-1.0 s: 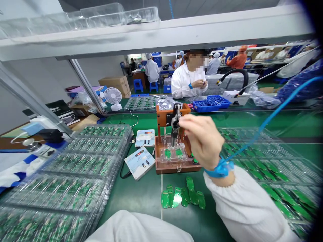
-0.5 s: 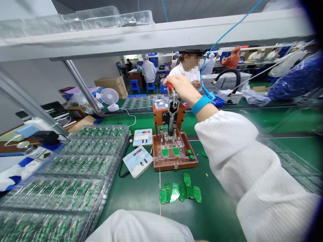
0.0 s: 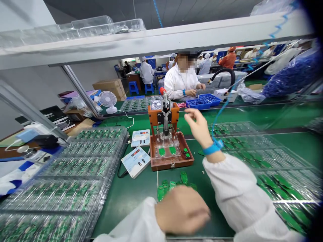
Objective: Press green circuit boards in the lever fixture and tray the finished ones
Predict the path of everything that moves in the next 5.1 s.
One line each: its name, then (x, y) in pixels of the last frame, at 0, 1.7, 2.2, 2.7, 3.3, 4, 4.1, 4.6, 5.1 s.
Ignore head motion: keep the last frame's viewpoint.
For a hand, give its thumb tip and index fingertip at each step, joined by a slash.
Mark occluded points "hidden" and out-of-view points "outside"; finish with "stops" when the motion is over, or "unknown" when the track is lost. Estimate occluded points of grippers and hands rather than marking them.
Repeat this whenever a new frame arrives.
green circuit board: (162, 152) (310, 181) hidden hidden hidden hidden hidden hidden hidden
green circuit board: (173, 150) (308, 181) hidden hidden hidden hidden hidden hidden hidden
green circuit board: (160, 193) hidden hidden hidden (162, 191) (162, 167) (162, 155) (163, 151) (162, 151)
green circuit board: (184, 177) (184, 177) (184, 177) (184, 177) (184, 177) (182, 159) (178, 151) (173, 150) (173, 151)
right hand: (184, 115)/(182, 112) (306, 172)/(308, 175) (291, 167)/(293, 167) (248, 179)/(240, 173) (186, 181)/(182, 173) (183, 164)/(179, 156) (177, 156)/(174, 149) (172, 154)/(169, 147) (175, 152)/(174, 148)

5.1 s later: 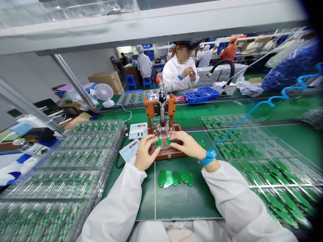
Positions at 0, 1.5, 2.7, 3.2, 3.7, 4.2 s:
red-handled fixture lever: (158, 80) (168, 109) (165, 118) stops
left hand: (159, 147)/(158, 142) (180, 169)/(182, 168) (159, 152)/(163, 150) (140, 154)/(142, 135) (138, 154)/(140, 133) (136, 157)/(138, 135)
right hand: (172, 144)/(171, 140) (165, 114)/(161, 105) (162, 132)/(163, 114) stops

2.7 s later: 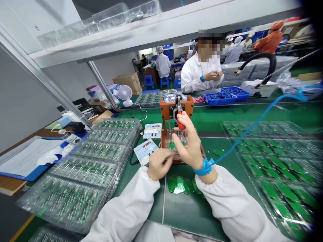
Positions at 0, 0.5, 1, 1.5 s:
left hand: (171, 155)/(176, 154) (153, 153)/(155, 134) (151, 154)/(154, 133) (149, 156)/(152, 134)

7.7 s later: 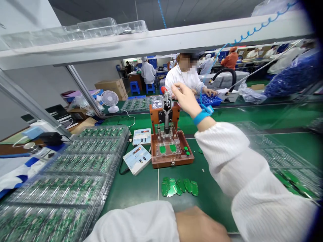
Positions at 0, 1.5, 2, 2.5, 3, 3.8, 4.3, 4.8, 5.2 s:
green circuit board: (163, 149) (251, 163) (279, 159) hidden hidden hidden hidden hidden hidden
green circuit board: (173, 148) (250, 163) (277, 159) hidden hidden hidden hidden hidden hidden
green circuit board: (165, 187) (165, 187) (165, 187) (165, 187) (164, 186) (160, 158) (163, 149) stops
green circuit board: (188, 186) (188, 186) (188, 186) (188, 186) (196, 185) (181, 158) (175, 148) stops
right hand: (172, 86)/(172, 90) (253, 163)/(250, 160) (272, 150)/(274, 150) (262, 139)/(263, 139) (199, 188)/(194, 181) (182, 165)/(180, 159) (174, 151)/(173, 147) (175, 153)/(173, 149) (175, 156)/(172, 149)

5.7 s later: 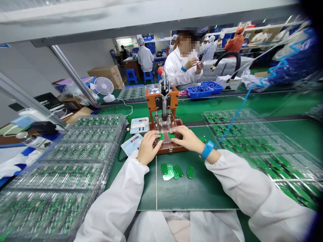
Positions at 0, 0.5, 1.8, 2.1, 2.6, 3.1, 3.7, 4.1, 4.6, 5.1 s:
red-handled fixture lever: (160, 71) (160, 71) (160, 61) (164, 79) (169, 108) stops
left hand: (161, 140)/(161, 138) (160, 140)/(160, 138) (180, 164)/(182, 160) (180, 164)/(182, 160) (180, 164)/(183, 161) (181, 164)/(183, 162) (141, 147)/(141, 130) (141, 148)/(142, 129) (139, 148)/(139, 128) (137, 151)/(139, 130)
right hand: (172, 139)/(170, 133) (171, 140)/(170, 137) (156, 46)/(151, 57) (170, 73)/(156, 62) (173, 114)/(161, 105) (168, 122)/(163, 109) stops

